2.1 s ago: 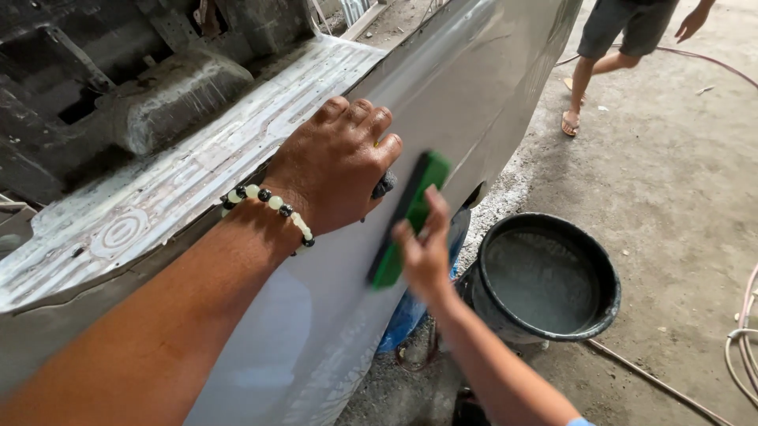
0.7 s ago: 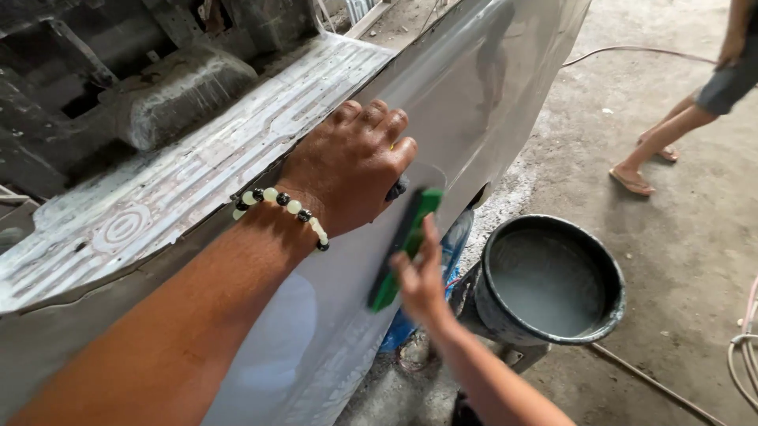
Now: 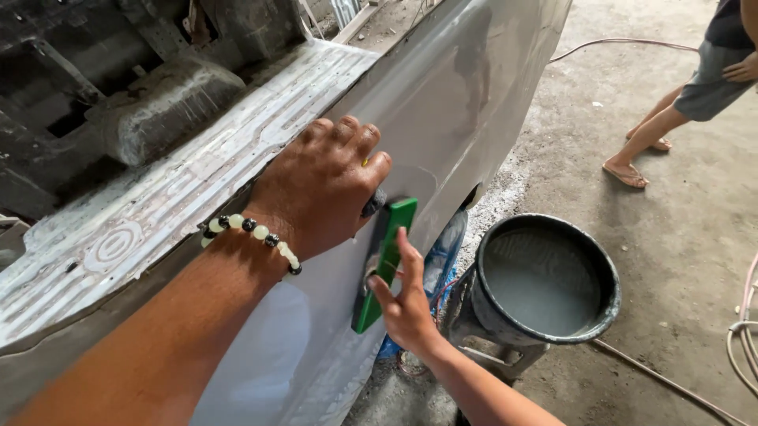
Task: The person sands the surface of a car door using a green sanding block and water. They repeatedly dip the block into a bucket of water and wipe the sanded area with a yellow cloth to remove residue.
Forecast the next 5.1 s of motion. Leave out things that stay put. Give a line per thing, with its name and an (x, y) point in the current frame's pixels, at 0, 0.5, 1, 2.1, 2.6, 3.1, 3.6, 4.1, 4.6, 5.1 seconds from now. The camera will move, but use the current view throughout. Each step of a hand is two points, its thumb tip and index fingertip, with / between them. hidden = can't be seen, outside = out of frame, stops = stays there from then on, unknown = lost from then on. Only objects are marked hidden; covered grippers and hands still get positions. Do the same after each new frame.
green sanding block: (384, 264) (399, 200) (418, 154) (452, 148) (428, 199) (441, 199) (465, 177) (472, 168) (453, 187) (432, 214)
yellow and dark gray cloth: (372, 201) (377, 204) hidden (441, 93) (444, 93) hidden hidden hidden hidden (461, 113)
left hand: (367, 200)/(372, 161) (368, 177)/(375, 148) (378, 171)/(377, 156) (438, 123)/(447, 88) (436, 117)/(451, 81) (440, 116)/(456, 87) (445, 118)/(464, 86) (446, 123)/(462, 91) (444, 118)/(461, 90) (442, 113)/(456, 86)
right hand: (382, 268)/(413, 222) (385, 223)/(417, 172) (408, 166)/(441, 119) (431, 169)/(466, 123) (414, 218)/(442, 175) (433, 208)/(457, 174) (455, 181)/(478, 156) (469, 163)/(488, 142) (446, 185)/(472, 155) (424, 215)/(455, 184)

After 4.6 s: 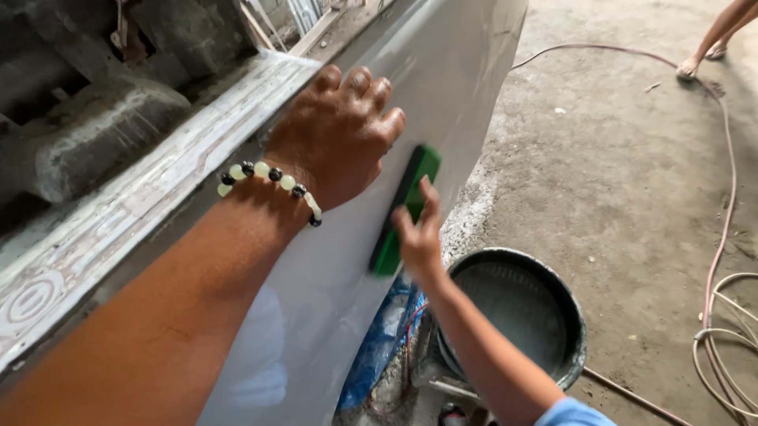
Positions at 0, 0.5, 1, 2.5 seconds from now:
green sanding block: (405, 211) (381, 242) (455, 305) (489, 290)
yellow and dark gray cloth: hidden (389, 141) hidden (516, 299)
left hand: (369, 148)/(385, 116) (368, 141)/(381, 111) (384, 142)/(395, 123) (525, 291)/(516, 294)
right hand: (397, 209)/(423, 176) (372, 245)/(403, 209) (446, 292)/(459, 264) (498, 302)/(490, 289)

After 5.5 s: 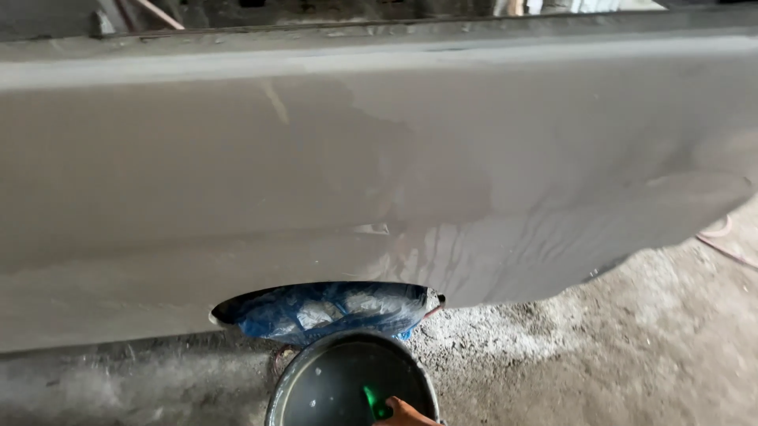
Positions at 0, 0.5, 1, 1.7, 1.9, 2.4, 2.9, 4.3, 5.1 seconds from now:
green sanding block: hidden (387, 396) (371, 380) (371, 382) (369, 386) (384, 361) (370, 386) (391, 349) (423, 278)
yellow and dark gray cloth: hidden hidden (396, 398) (376, 397) (375, 398) (369, 405) hidden (474, 237) (368, 123)

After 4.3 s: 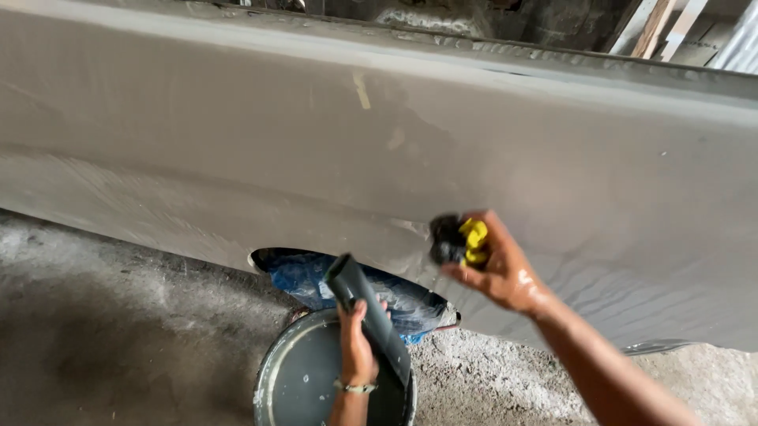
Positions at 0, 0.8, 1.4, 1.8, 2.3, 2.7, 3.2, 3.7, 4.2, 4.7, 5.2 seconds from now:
green sanding block: (368, 317) (411, 264) (418, 163) (397, 145) (399, 144) (380, 147) (481, 163) (427, 143) (404, 141) (469, 180) (489, 196)
yellow and dark gray cloth: (459, 240) (394, 116) (540, 127) (536, 119) (539, 115) (541, 116) (543, 113) (539, 106) (532, 107) (524, 113) (520, 114)
left hand: (360, 305)/(357, 287) (414, 253)/(395, 249) (442, 152)/(390, 135) (423, 129)/(376, 118) (434, 139)/(392, 133) (410, 141)/(372, 132) (471, 160)/(429, 156) (444, 146)/(409, 132) (444, 148)/(410, 137) (485, 185)/(450, 169) (510, 202)/(482, 186)
right hand: (449, 266)/(458, 222) (406, 163)/(370, 134) (538, 148)/(511, 111) (532, 142)/(513, 108) (533, 135)/(517, 100) (536, 136)/(519, 100) (533, 130)/(518, 95) (529, 123)/(526, 79) (523, 128)/(517, 91) (520, 132)/(507, 99) (516, 131)/(503, 100)

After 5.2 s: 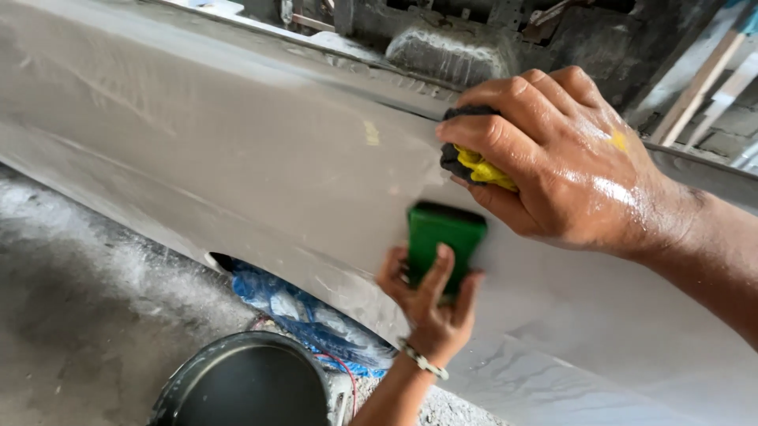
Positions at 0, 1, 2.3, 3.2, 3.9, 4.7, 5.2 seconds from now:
green sanding block: (442, 254) (332, 224) (423, 236) (426, 231) (505, 223) (423, 239) (406, 274)
yellow and dark gray cloth: (476, 156) (476, 154) (574, 259) (632, 224) (755, 203) (697, 240) (683, 241)
left hand: (470, 269)/(433, 240) (370, 230)/(326, 213) (474, 238)/(422, 209) (466, 226)/(410, 204) (573, 239)/(518, 206) (469, 258)/(426, 229) (447, 280)/(403, 263)
right hand: (472, 180)/(447, 128) (475, 179)/(445, 123) (549, 254)/(571, 244) (591, 243)/(632, 202) (718, 196)/(738, 175) (645, 256)/(685, 224) (639, 258)/(682, 230)

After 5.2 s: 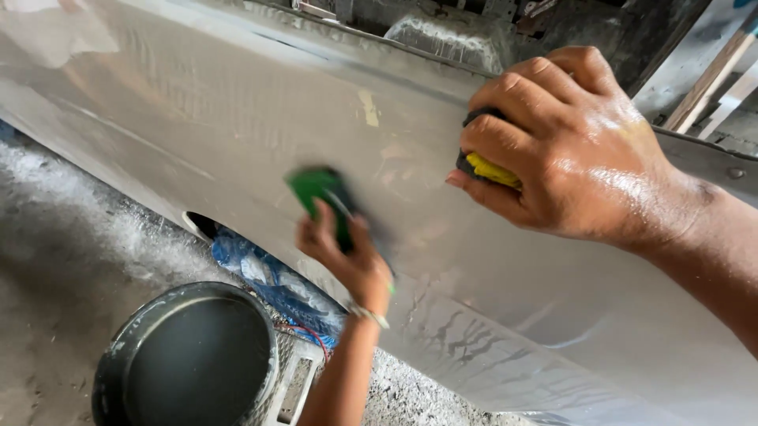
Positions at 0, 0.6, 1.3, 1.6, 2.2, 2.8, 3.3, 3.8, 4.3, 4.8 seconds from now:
green sanding block: (335, 220) (380, 262) (449, 292) (479, 304) (391, 226) (488, 269) (460, 201) (524, 243) (712, 311) (624, 247)
yellow and dark gray cloth: (489, 156) (488, 156) (488, 154) (487, 154) (487, 150) (518, 139) (614, 110) outside outside outside
left hand: (372, 228)/(333, 210) (407, 267)/(351, 243) (466, 304)/(414, 273) (499, 322)/(449, 280) (439, 247)/(369, 224) (503, 284)/(455, 240) (522, 227)/(467, 186) (570, 254)/(503, 216) (732, 332)/(699, 285) (684, 259)/(623, 233)
right hand: (465, 175)/(482, 145) (457, 177)/(480, 149) (457, 178)/(482, 147) (450, 193)/(480, 149) (446, 187)/(480, 144) (464, 174)/(513, 124) (600, 104)/(635, 93) outside outside outside

